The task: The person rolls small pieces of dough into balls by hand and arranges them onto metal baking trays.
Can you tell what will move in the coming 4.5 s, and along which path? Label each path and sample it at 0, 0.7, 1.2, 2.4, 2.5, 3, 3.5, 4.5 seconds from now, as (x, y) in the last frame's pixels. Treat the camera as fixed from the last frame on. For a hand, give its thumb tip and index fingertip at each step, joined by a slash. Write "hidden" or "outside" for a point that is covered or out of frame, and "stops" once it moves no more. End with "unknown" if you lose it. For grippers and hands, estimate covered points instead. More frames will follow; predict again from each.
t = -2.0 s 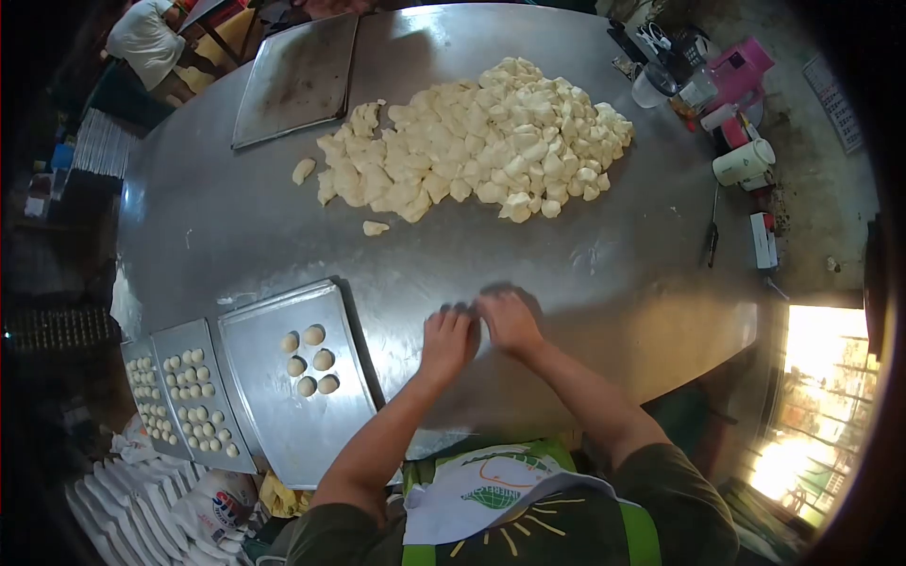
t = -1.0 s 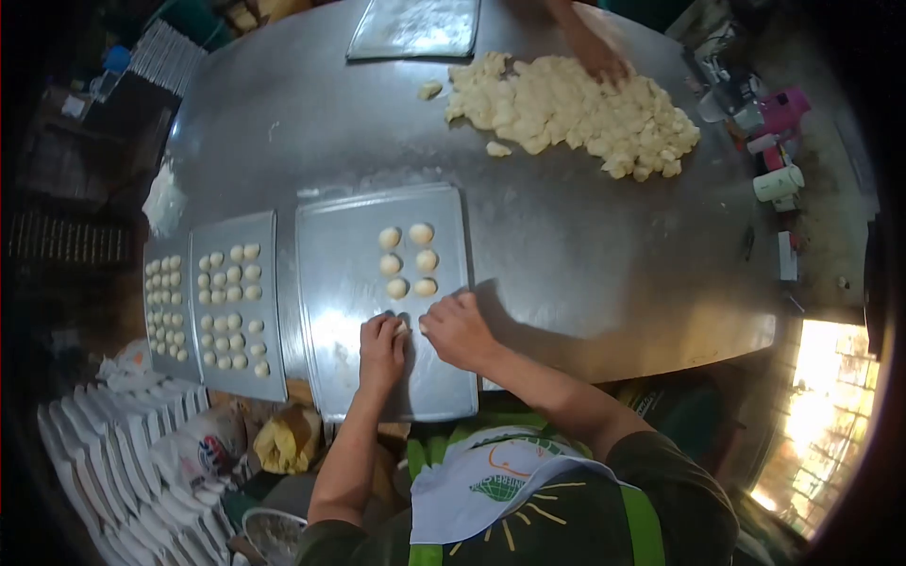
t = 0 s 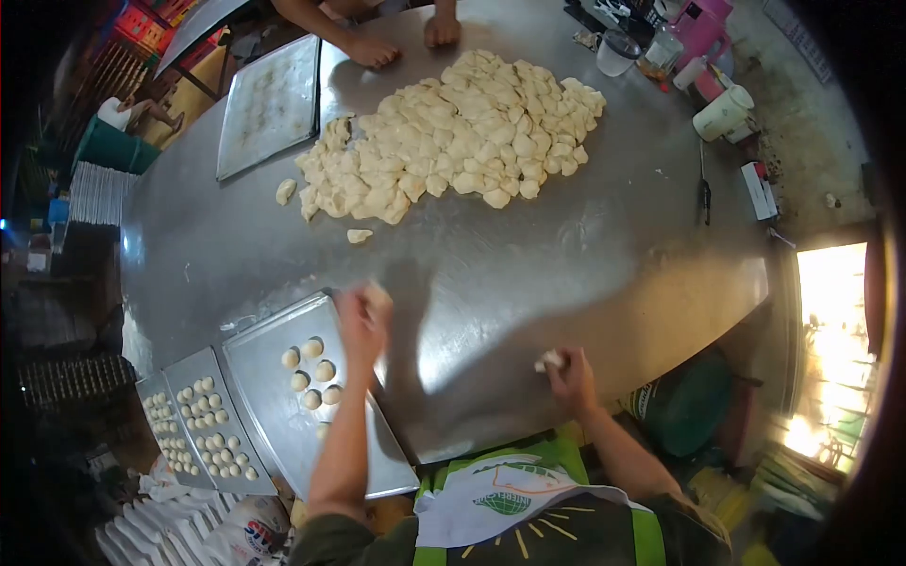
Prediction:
small dough ball: (377, 296) hidden hidden (336, 450) stops
small dough ball: (548, 361) hidden hidden (365, 448) stops
small dough ball: hidden hidden hidden hidden (491, 130) (536, 334) hidden hidden
left hand: (375, 296)/(374, 295) (422, 300)/(418, 295) (414, 267)/(411, 258) (336, 449)/(312, 436) (349, 417)/(328, 402) (473, 136)/(479, 125) (444, 363)/(435, 355) (415, 267)/(410, 260)
right hand: (549, 366)/(558, 353) (524, 291)/(526, 282) (490, 243)/(491, 237) (426, 258)/(432, 249) (473, 143)/(482, 136) (537, 338)/(542, 324) (532, 340)/(539, 333) (479, 233)/(481, 229)

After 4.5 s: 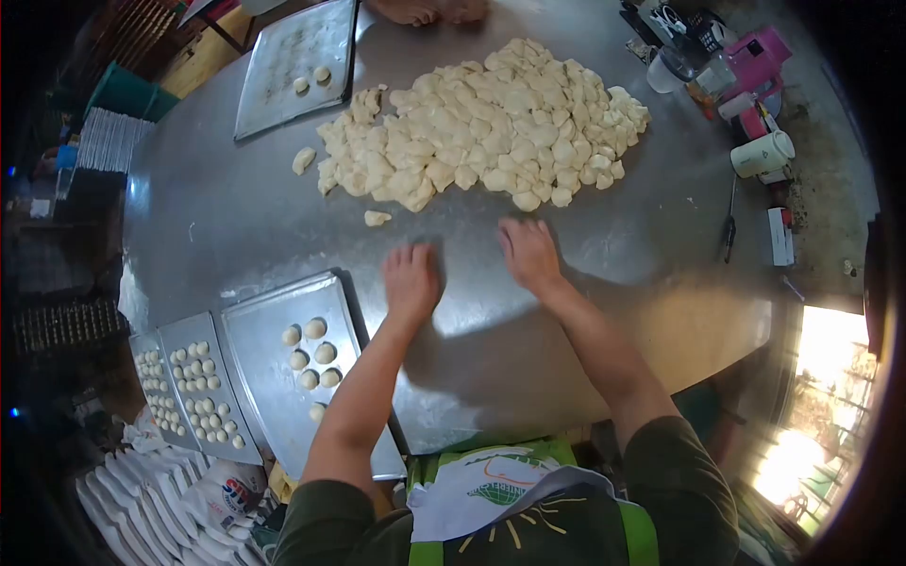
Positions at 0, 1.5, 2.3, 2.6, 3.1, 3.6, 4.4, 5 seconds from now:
small dough ball: hidden (512, 292) (365, 450) stops
small dough ball: hidden hidden hidden hidden (543, 156) hidden hidden (322, 358)
small dough ball: hidden hidden hidden hidden (558, 298) hidden hidden (358, 311)
left hand: (432, 260)/(428, 252) (434, 296)/(438, 286) (336, 459)/(320, 446) (366, 358)/(357, 342) (535, 170)/(533, 157) (448, 314)/(444, 298) (425, 300)/(425, 290) (325, 366)/(316, 352)
right hand: (503, 235)/(506, 231) (509, 294)/(505, 279) (410, 411)/(410, 401) (548, 148)/(552, 143) (560, 304)/(569, 293) (518, 305)/(528, 297) (509, 259)/(506, 250) (359, 318)/(349, 303)

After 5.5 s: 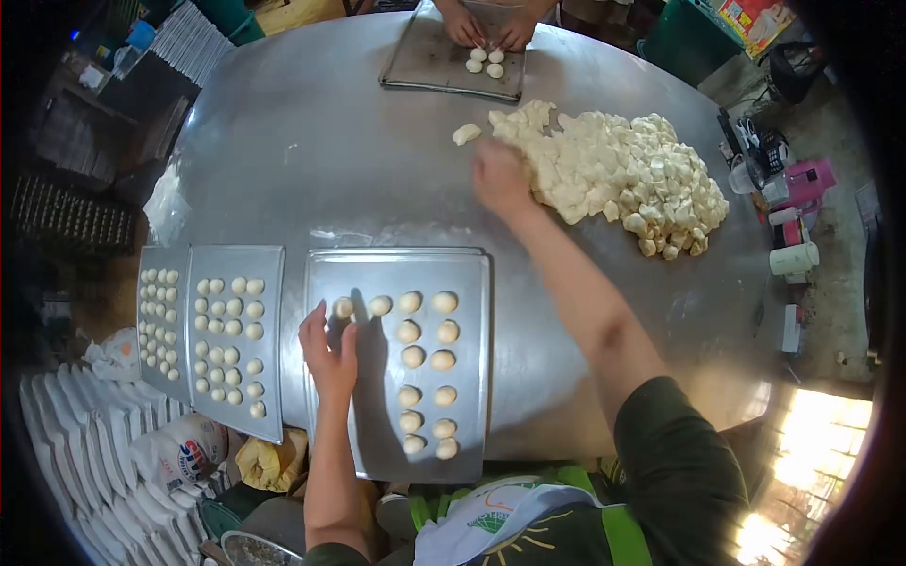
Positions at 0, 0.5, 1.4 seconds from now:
left hand: (346, 327)/(327, 304) (490, 164)/(490, 142) (569, 355)/(574, 342)
right hand: (468, 167)/(471, 158) (605, 254)/(609, 250) (607, 347)/(609, 341)

